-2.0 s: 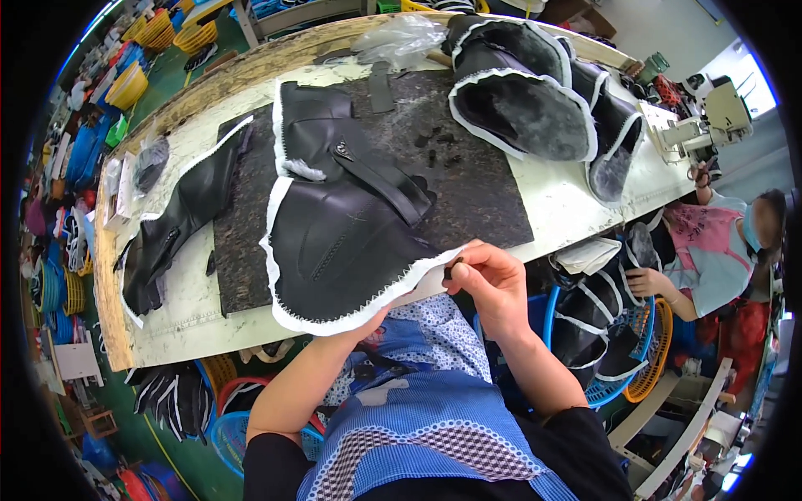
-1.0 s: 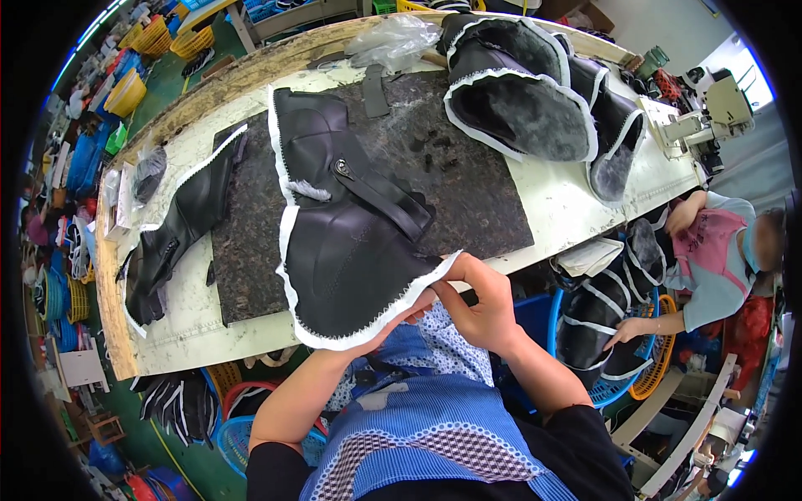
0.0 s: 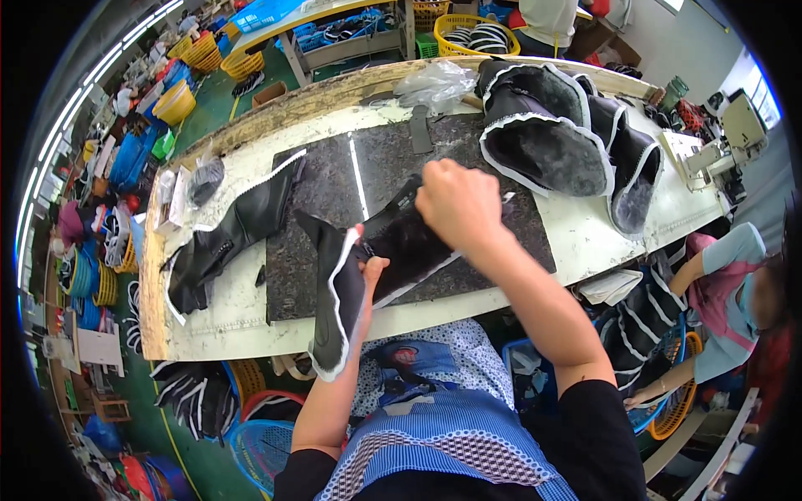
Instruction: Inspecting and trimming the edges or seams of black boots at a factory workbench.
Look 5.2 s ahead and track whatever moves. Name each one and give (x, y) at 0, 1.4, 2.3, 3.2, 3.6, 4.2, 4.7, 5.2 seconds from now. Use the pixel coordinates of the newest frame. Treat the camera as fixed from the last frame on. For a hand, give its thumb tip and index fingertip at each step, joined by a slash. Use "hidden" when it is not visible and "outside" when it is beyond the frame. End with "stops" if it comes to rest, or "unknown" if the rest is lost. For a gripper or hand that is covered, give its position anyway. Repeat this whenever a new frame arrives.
black boot upper with white edging: (357, 263) (370, 262) (357, 254) (358, 256) (357, 253) (357, 255) (344, 268) (337, 279)
left hand: (375, 258)/(352, 228) (396, 245)/(390, 240) (409, 288)/(402, 270) (399, 290)/(394, 269) (394, 283)/(392, 269) (387, 280)/(388, 278) (380, 283)/(378, 277) (359, 319)/(357, 310)
right hand: (424, 197)/(435, 196) (449, 317)/(440, 296) (424, 257)/(411, 260) (406, 268)/(399, 270) (399, 273)/(393, 273) (396, 278)/(393, 280) (396, 271)/(390, 253) (372, 303)/(375, 296)

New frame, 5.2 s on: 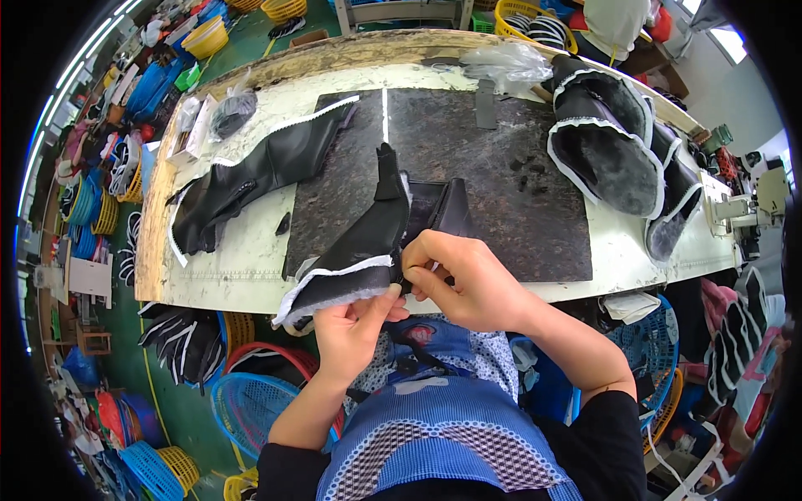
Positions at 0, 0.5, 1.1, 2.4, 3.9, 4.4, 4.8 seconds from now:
black boot upper with white edging: (376, 244) (382, 249) (407, 274) (430, 267) (627, 165) (618, 177) (618, 177)
black boot upper with white edging: (251, 175) (251, 175) (251, 175) (251, 175) (251, 175) (260, 169) (374, 208)
left hand: (393, 292)/(390, 282) (403, 301)/(405, 298) (409, 328)/(416, 312) (392, 325)/(389, 282) (268, 165)/(253, 140) (251, 161)/(241, 131) (295, 141)/(290, 137)
right hand: (415, 278)/(418, 270) (421, 275)/(433, 265) (469, 227)/(478, 224) (482, 186)/(483, 203) (616, 205)/(630, 194) (542, 202)/(540, 194) (545, 190)/(545, 184)

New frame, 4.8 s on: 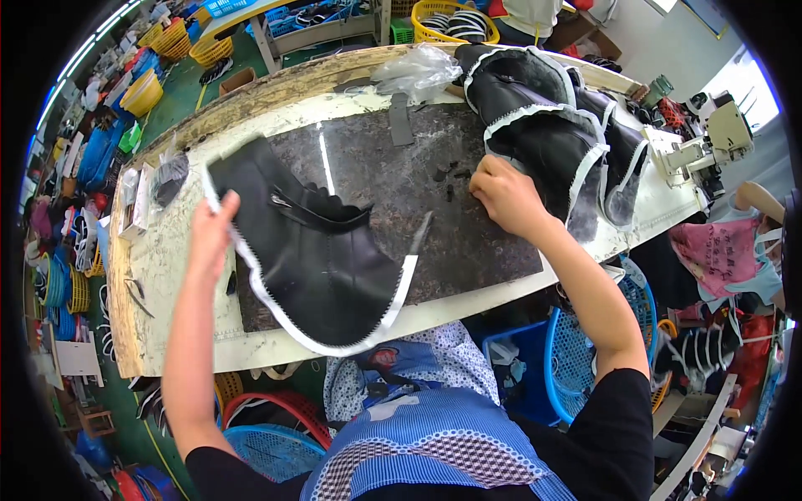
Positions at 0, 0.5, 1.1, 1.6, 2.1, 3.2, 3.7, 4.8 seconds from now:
black boot upper with white edging: (313, 250) (312, 255) (329, 247) (308, 253) (292, 276) (252, 301) (289, 268) (303, 271)
small black zipper slider: hidden (427, 280) hidden hidden (430, 318) (350, 318) (384, 322) (389, 304)
left hand: (233, 196)/(229, 193) (442, 299)/(418, 286) (433, 302)/(411, 261) (389, 320)/(369, 294) (429, 337)/(424, 325) (361, 332)/(377, 342) (374, 299)/(393, 275) (391, 307)/(390, 324)
right hand: (483, 193)/(481, 188) (440, 269)/(436, 260) (458, 240)/(460, 236) (415, 280)/(411, 280) (431, 322)/(425, 317) (349, 309)/(352, 303) (388, 326)/(391, 317) (409, 303)/(400, 294)

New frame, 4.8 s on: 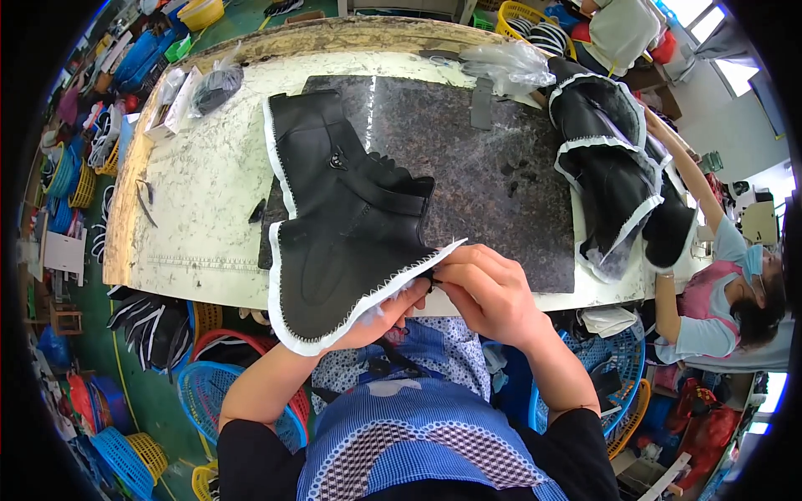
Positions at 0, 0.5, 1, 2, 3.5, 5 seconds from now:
black boot upper with white edging: (348, 219) (327, 215) (263, 240) (389, 226) (397, 224) (387, 222)
small black zipper slider: (430, 281) hidden hidden hidden (428, 210) hidden
left hand: (427, 285)/(418, 302) (397, 332)/(393, 306) (275, 273)/(243, 151) (425, 234)/(414, 227) (426, 260)/(425, 249) (399, 287)/(399, 291)
right hand: (449, 286)/(447, 274) (432, 247)/(437, 208) (427, 182)/(433, 178) (457, 256)/(465, 259) (451, 249)/(442, 243) (423, 280)/(431, 270)

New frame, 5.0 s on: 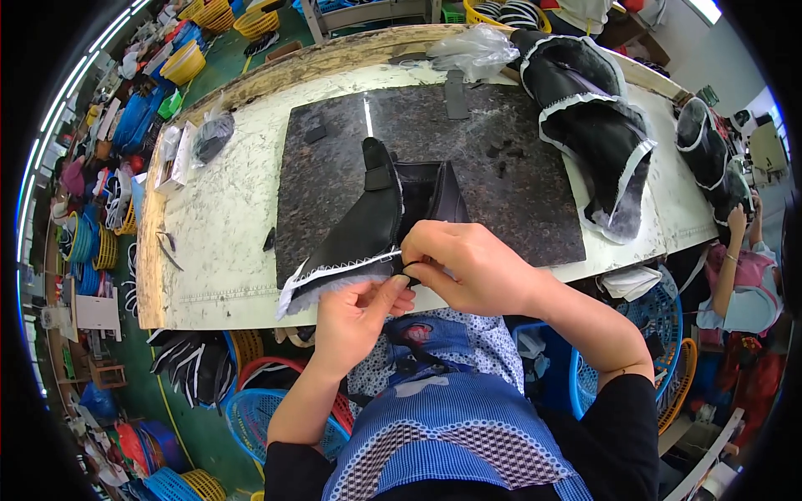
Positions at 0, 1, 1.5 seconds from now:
black boot upper with white edging: (376, 225) (389, 263) (380, 265)
left hand: (401, 283)/(404, 289) (401, 321)/(400, 300) (339, 327)/(360, 290)
right hand: (418, 272)/(422, 261) (466, 215)/(470, 211) (426, 239)/(444, 197)

